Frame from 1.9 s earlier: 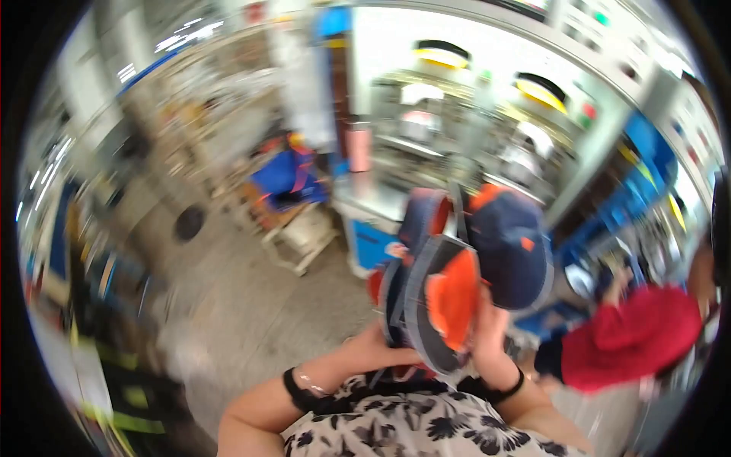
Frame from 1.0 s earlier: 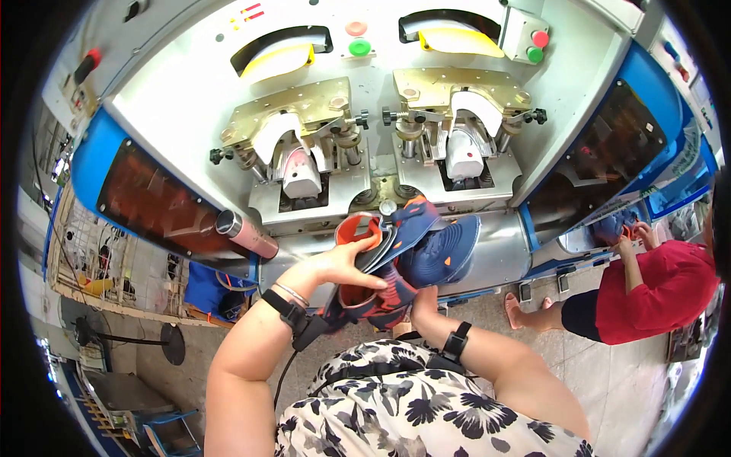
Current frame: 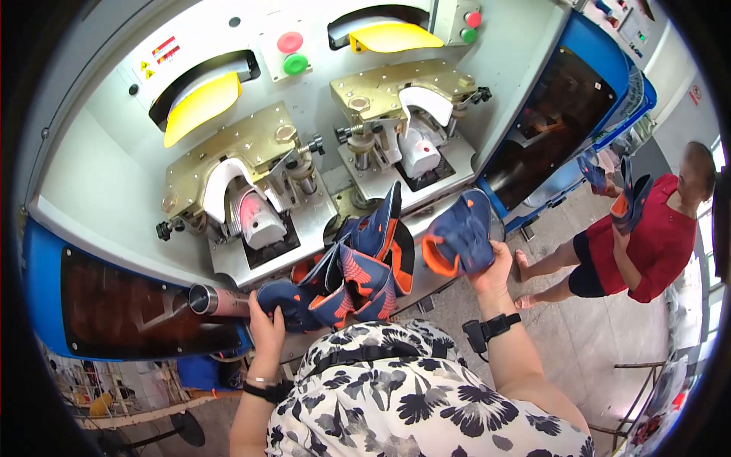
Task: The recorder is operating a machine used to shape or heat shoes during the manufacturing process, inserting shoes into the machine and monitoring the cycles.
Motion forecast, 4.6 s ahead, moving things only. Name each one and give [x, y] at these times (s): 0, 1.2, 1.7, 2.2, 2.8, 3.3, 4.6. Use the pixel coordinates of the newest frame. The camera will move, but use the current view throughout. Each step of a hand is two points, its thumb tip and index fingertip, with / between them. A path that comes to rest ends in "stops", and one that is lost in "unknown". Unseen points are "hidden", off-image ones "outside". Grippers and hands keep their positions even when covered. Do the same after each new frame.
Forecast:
bunch of navy and orange shoe uppers: [352, 278] [352, 278] [352, 278] [352, 278] [342, 288] hidden [335, 290]
navy and orange shoe upper: [460, 236] [419, 42] [386, 25] [392, 23] stops
navy and orange shoe upper: [377, 226] [377, 226] [377, 226] [377, 226] [383, 224] [328, 260] [191, 94]
left hand: [274, 306]/[254, 285] [285, 269]/[309, 253] [246, 323]/[268, 314] [245, 330]/[262, 323] [352, 317]/[354, 286] [308, 292]/[319, 264] unknown
right hand: [493, 240]/[477, 228] [438, 75]/[456, 68] [402, 9]/[413, 9] [453, 53]/[467, 32] [385, 236]/[394, 235] [336, 243]/[335, 228] [217, 122]/[209, 97]

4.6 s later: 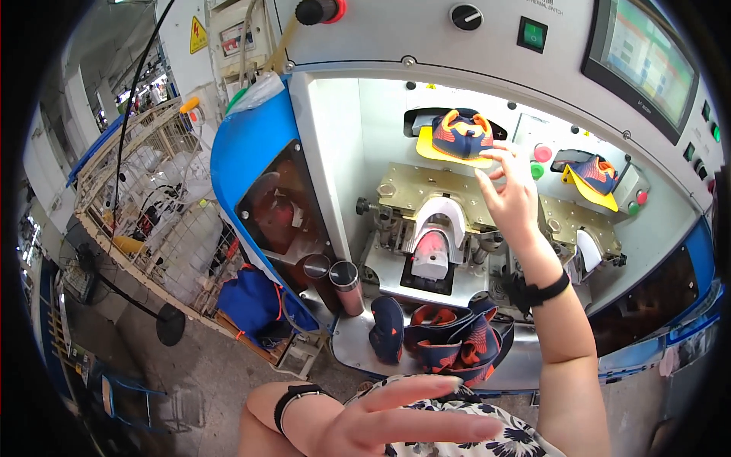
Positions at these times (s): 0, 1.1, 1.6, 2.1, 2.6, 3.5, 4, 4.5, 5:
navy and orange shoe upper: [387, 329] [387, 329] [387, 329] [387, 329] [387, 329] [387, 329] [387, 329] [409, 331] [445, 326]
left hand: outside outside [391, 265]/[423, 272] outside outside [336, 322]/[334, 346] [371, 347]/[366, 326] [401, 362]/[393, 325] [428, 377]/[466, 359]
right hand: [481, 175]/[487, 155] [492, 303]/[492, 291] [488, 313]/[490, 301] [493, 310]/[493, 301] [495, 294]/[496, 288] [484, 151]/[510, 124] [515, 315]/[516, 327] [496, 363]/[481, 371] [488, 348]/[472, 354]

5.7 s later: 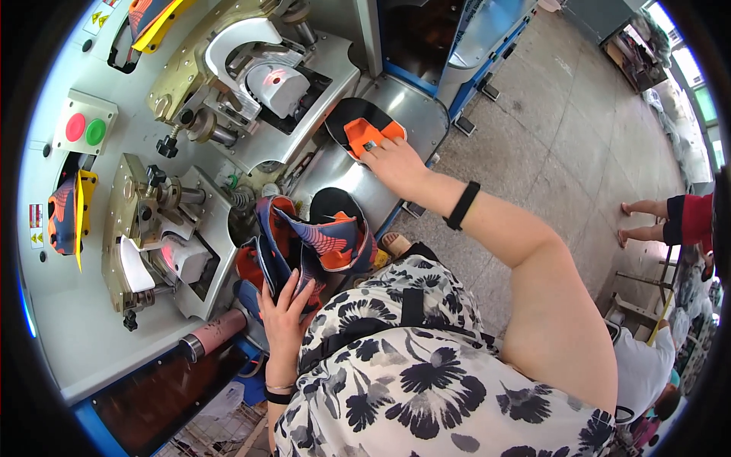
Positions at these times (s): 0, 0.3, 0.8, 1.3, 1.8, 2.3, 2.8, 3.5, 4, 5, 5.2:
bunch of navy and orange shoe uppers: [299, 246] [296, 257] [307, 247] [307, 247] [310, 243] [308, 221] stops
navy and orange shoe upper: [365, 130] [383, 131] stops
navy and orange shoe upper: [322, 235] [322, 235] [329, 197] [336, 175] [326, 159] stops
navy and orange shoe upper: [251, 297] [251, 297] [259, 285] [259, 295] [268, 288] stops
left hand: [312, 314]/[312, 284] [308, 322]/[285, 296] [306, 305]/[259, 283] [306, 308]/[257, 290] [321, 307]/[265, 284] [313, 316]/[266, 291] [284, 343]/[263, 333] [271, 331]/[265, 317] [309, 323]/[309, 311] [428, 303]/[419, 305] [440, 285]/[432, 291]
right hand: [377, 171]/[370, 157] [369, 228]/[364, 185] [364, 204]/[345, 157] [380, 171]/[391, 138] [369, 232]/[383, 213] [315, 188]/[315, 180] [108, 117]/[128, 93] [297, 289]/[286, 282] [349, 304]/[358, 296] [499, 231]/[499, 230] [518, 268]/[516, 268]

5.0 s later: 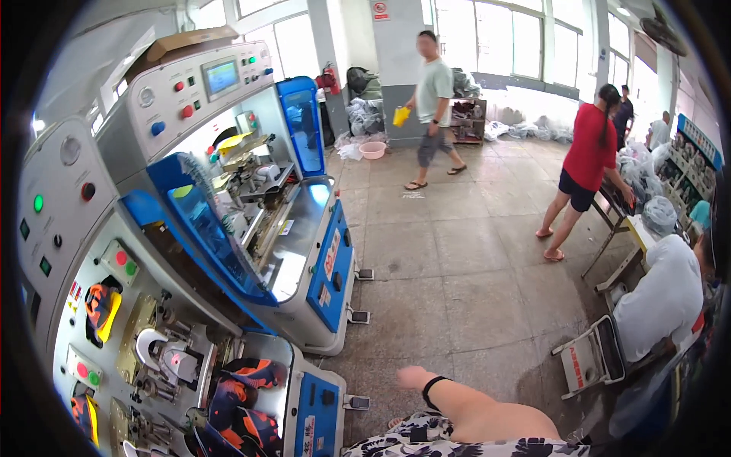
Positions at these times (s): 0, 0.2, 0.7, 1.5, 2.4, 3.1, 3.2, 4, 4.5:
navy and orange shoe upper: [98, 306] [98, 306] [98, 306] [98, 306] [98, 306] [104, 305] [106, 317] [163, 362] [160, 367]
left hand: outside [309, 450]/[306, 455] [314, 426]/[314, 426] outside outside outside outside [186, 381]/[191, 375] [191, 383]/[199, 376]
right hand: [401, 385]/[404, 384] [456, 391]/[458, 391] [432, 381]/[432, 382] [413, 382]/[417, 385] [105, 394]/[100, 387] [109, 308]/[109, 296] [118, 320]/[118, 307] [195, 378]/[182, 367] [182, 385]/[172, 367]

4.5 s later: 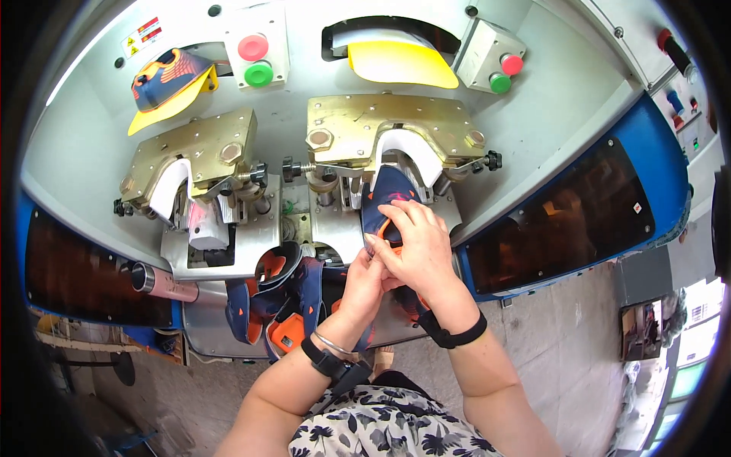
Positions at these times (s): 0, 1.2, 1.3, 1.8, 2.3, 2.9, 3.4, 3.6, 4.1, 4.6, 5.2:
navy and orange shoe upper: [391, 208] [390, 212] [389, 212] [387, 214] [389, 219] [398, 222] stops
navy and orange shoe upper: [411, 306] [411, 306] [411, 306] [411, 306] [411, 306] [424, 305] [401, 290] [390, 257] [411, 40] stops
left hand: [378, 242]/[392, 244] [386, 251]/[387, 253] [386, 253]/[387, 255] [390, 258]/[389, 255] [383, 268]/[384, 265] [399, 330]/[397, 333] [397, 307]/[399, 275] [353, 309]/[361, 281] [293, 317]/[309, 320] [301, 300]/[313, 307] [352, 334]/[363, 339]
right hand: [372, 240]/[388, 207] [377, 205]/[388, 187] [381, 209]/[388, 191] [385, 216]/[386, 191] [387, 214]/[386, 189] [441, 334]/[439, 326] [452, 371]/[465, 354] [432, 344]/[436, 331] [424, 48]/[444, 22] [459, 133]/[461, 129] [433, 343]/[425, 337]

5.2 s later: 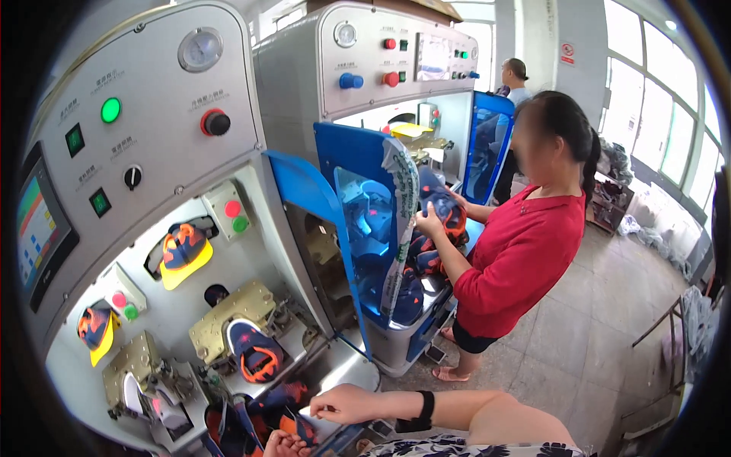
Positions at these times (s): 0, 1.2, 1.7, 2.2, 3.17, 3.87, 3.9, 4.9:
navy and orange shoe upper: [94, 326] [94, 326] [94, 326] [103, 344] [164, 419] [164, 418] [164, 418] [175, 415]
left hand: [275, 434]/[284, 434] outside outside outside [174, 443]/[184, 437] [173, 439]/[183, 435] [174, 439]/[184, 435] [183, 445]/[193, 439]
right hand: [320, 412]/[313, 411] [298, 448]/[301, 455] [158, 426]/[150, 421] [109, 357]/[111, 345] [166, 442]/[155, 417] [165, 439]/[156, 417] [165, 439]/[156, 416] [168, 430]/[165, 406]

